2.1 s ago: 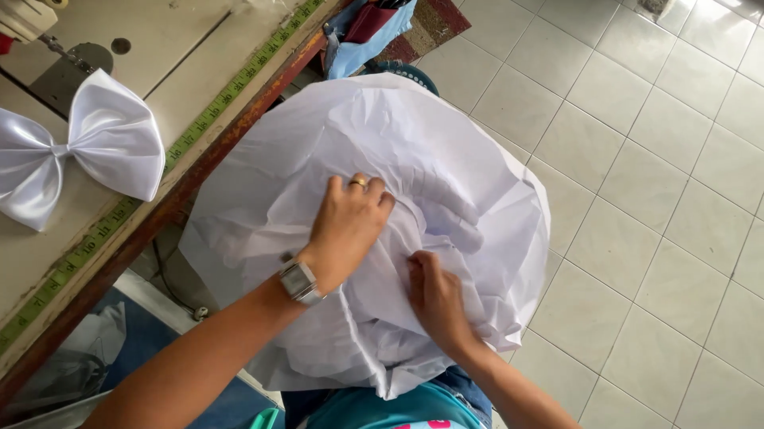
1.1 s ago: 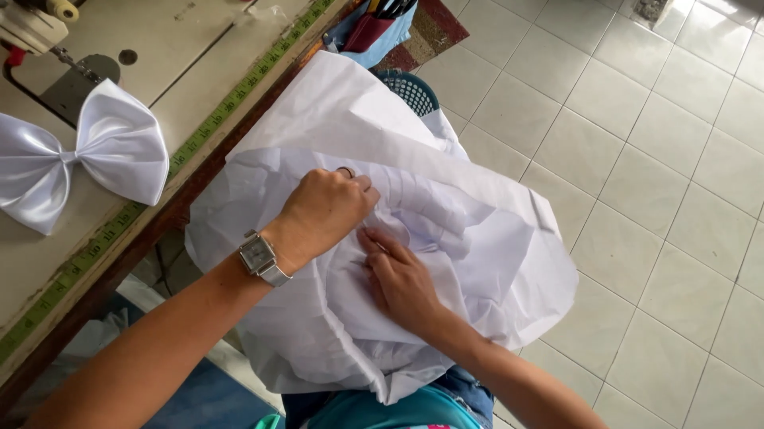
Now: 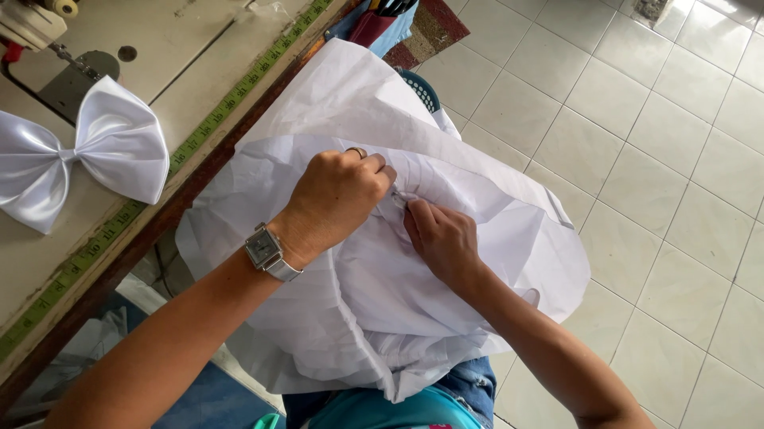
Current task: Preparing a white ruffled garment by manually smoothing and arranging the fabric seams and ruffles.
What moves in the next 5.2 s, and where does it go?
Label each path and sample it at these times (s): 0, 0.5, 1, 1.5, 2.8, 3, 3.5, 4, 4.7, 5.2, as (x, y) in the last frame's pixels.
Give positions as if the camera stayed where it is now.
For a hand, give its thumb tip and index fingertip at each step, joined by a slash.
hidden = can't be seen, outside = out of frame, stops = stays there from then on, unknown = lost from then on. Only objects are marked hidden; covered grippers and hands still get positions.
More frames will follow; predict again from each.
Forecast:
white ruffled garment: (376, 238) (377, 233) (377, 230) (379, 232) (389, 237) (389, 237) (387, 238) (385, 233) (383, 221) (395, 229)
metal razor blade: (400, 199) (406, 191) hidden hidden (418, 202) (420, 200) (418, 200) (434, 231) (460, 276) (479, 298)
left hand: (371, 177)/(371, 186) (376, 173)/(376, 176) (367, 171)/(375, 173) (371, 192)/(380, 204) (394, 182)/(401, 182) (395, 179)/(400, 179) (398, 181)/(401, 183) (390, 166)/(392, 173) (409, 257)/(429, 239) (398, 276)/(391, 269)
right hand: (407, 212)/(415, 218) (417, 201)/(420, 209) (359, 250)/(361, 252) (349, 278)/(349, 280) (425, 210)/(430, 213) (429, 211)/(434, 215) (425, 210)/(431, 210) (409, 237)/(409, 237) (456, 281)/(455, 283) (475, 299)/(475, 301)

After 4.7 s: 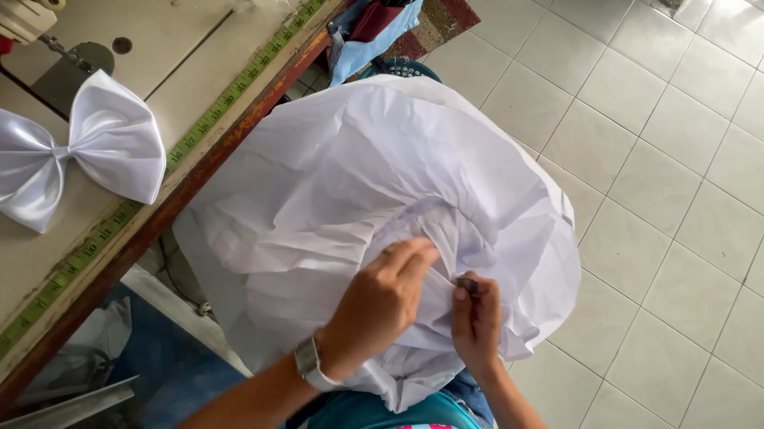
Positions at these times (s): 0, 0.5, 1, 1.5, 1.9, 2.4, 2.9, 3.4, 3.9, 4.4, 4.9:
white ruffled garment: (388, 226) (400, 234) (394, 235) (396, 232) (396, 235) (404, 233) (406, 258) (417, 226) (404, 241) (388, 240) (386, 238)
metal razor blade: (467, 285) (486, 308) (494, 269) (473, 270) (495, 257) (493, 274) (507, 252) (524, 223) (546, 185) (495, 199) (448, 212)
left hand: (415, 267)/(436, 250) (402, 284)/(396, 277) (405, 295)/(415, 296) (396, 283)/(402, 281) (368, 260)/(389, 233) (362, 255)/(391, 256) (444, 213)/(459, 217) (369, 145)/(378, 160) (376, 214)/(358, 228) (354, 206)/(352, 227) (347, 216)/(355, 229)
right hand: (463, 290)/(462, 292) (482, 308)/(482, 310) (486, 274)/(489, 287) (469, 277)/(473, 277) (487, 262)/(490, 270) (487, 280)/(490, 284) (436, 312)/(436, 307) (533, 164)/(530, 166) (546, 185)/(546, 195) (460, 263)/(455, 257) (418, 233)/(417, 231)

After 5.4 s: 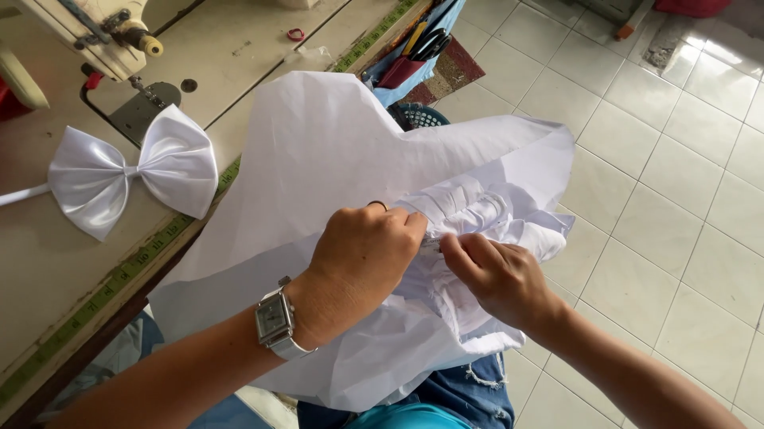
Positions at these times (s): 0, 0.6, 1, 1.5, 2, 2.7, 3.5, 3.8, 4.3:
white ruffled garment: (412, 268) (417, 270) (414, 271) (415, 273) (411, 269) (430, 279) (414, 261) (407, 254) (405, 247)
metal razor blade: (432, 243) (431, 238) (435, 242) (438, 240) (436, 253) (443, 239) (452, 223) (443, 230) (430, 240)
left hand: (391, 232)/(400, 240) (394, 237)/(398, 242) (387, 236)/(390, 246) (396, 239)/(400, 249) (398, 218)/(410, 217) (423, 229)/(424, 242) (413, 207)/(419, 217) (421, 188)/(421, 192) (408, 165)/(421, 158)
right hand: (461, 246)/(447, 243) (467, 243)/(442, 234) (473, 247)/(447, 238) (475, 250)/(448, 237) (472, 262)/(450, 250) (476, 294)/(483, 288) (482, 231)/(471, 225) (470, 224)/(468, 221) (437, 248)/(434, 244)

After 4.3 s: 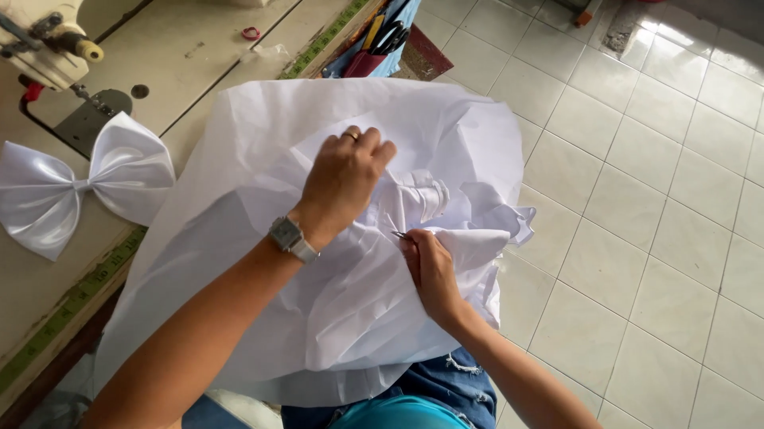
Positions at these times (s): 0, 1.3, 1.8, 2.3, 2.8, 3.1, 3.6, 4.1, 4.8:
white ruffled garment: (376, 244) (379, 257) (374, 258) (374, 260) (373, 261) (372, 265) stops
metal razor blade: (401, 235) hidden hidden (379, 194) (375, 205) (374, 204) (377, 203) (376, 203) (406, 270)
left hand: (372, 162)/(385, 154) (369, 212)/(370, 175) (367, 216)/(370, 171) (363, 224)/(368, 180) (360, 228)/(367, 180) (360, 230)/(365, 179) (356, 235)/(363, 178) (360, 240)/(365, 178) (388, 224)/(364, 197)
right hand: (408, 243)/(405, 238) (405, 195)/(409, 201) (392, 200)/(394, 202) (396, 202)/(398, 206) (393, 212)/(396, 215) (389, 209)/(393, 213) (394, 208)/(397, 211) (396, 210)/(397, 215) (409, 278)/(400, 274)

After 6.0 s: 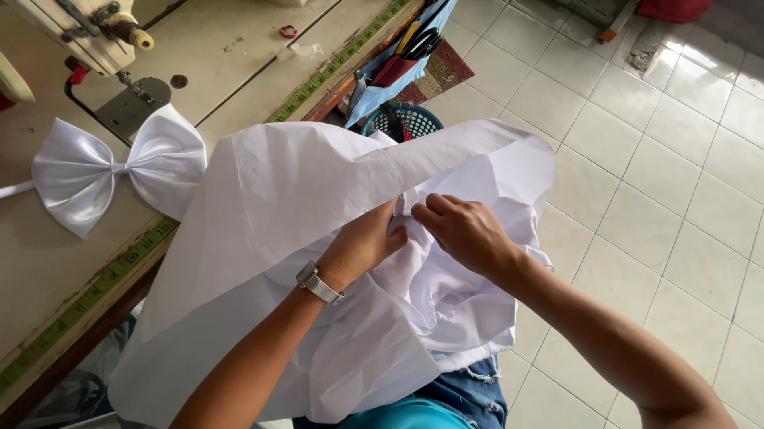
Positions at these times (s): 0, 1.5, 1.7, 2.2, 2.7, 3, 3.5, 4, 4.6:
metal razor blade: (405, 216) (403, 214) (414, 205) (409, 214) (406, 218) (455, 192) (489, 214) (316, 80) (267, 100)
left hand: (405, 232)/(400, 194) (401, 235)/(400, 190) (402, 237)/(400, 188) (403, 241)/(396, 179) (414, 239)/(399, 183) (405, 242)/(390, 193) (385, 267)/(384, 212) (374, 277)/(395, 234) (375, 265)/(386, 244)
right hand: (426, 217)/(425, 224) (429, 217)/(422, 222) (437, 209)/(436, 214) (433, 219)/(428, 222) (431, 223)/(428, 227) (457, 207)/(461, 204) (489, 226)/(483, 229) (319, 90)/(313, 86) (372, 128)/(368, 139)

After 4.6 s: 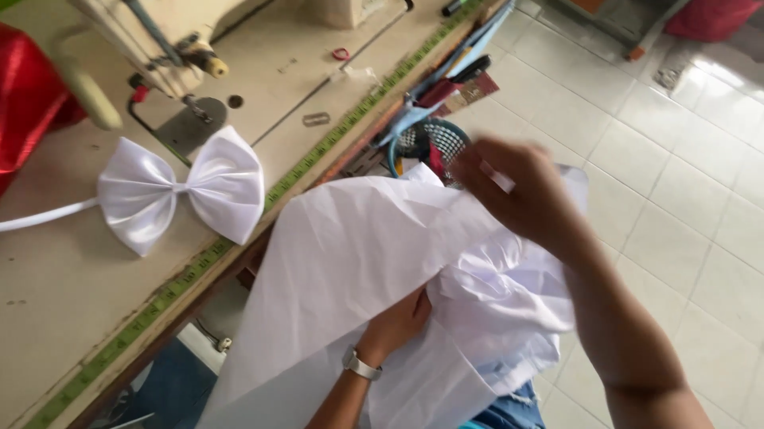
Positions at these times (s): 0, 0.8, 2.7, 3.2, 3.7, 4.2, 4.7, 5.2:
white ruffled garment: (442, 298) (500, 259) (480, 271) (477, 254) (494, 253) (458, 260) (462, 278) (434, 291)
stiff white lining fabric: hidden hidden hidden hidden hidden (729, 218) (632, 208) (606, 280)
left hand: (428, 293)/(436, 270) (309, 322)/(225, 316) (369, 352)/(380, 352) (399, 238)/(384, 204) (414, 217)/(398, 203) (400, 214)/(394, 216) (399, 269)/(387, 250) (360, 297)/(359, 276)
right hand: (452, 165)/(446, 176) (639, 284)/(626, 283) (521, 263)/(519, 267) (562, 279)/(558, 282) (478, 369)/(546, 299) outside (626, 252)/(633, 266) (479, 321)/(468, 302)

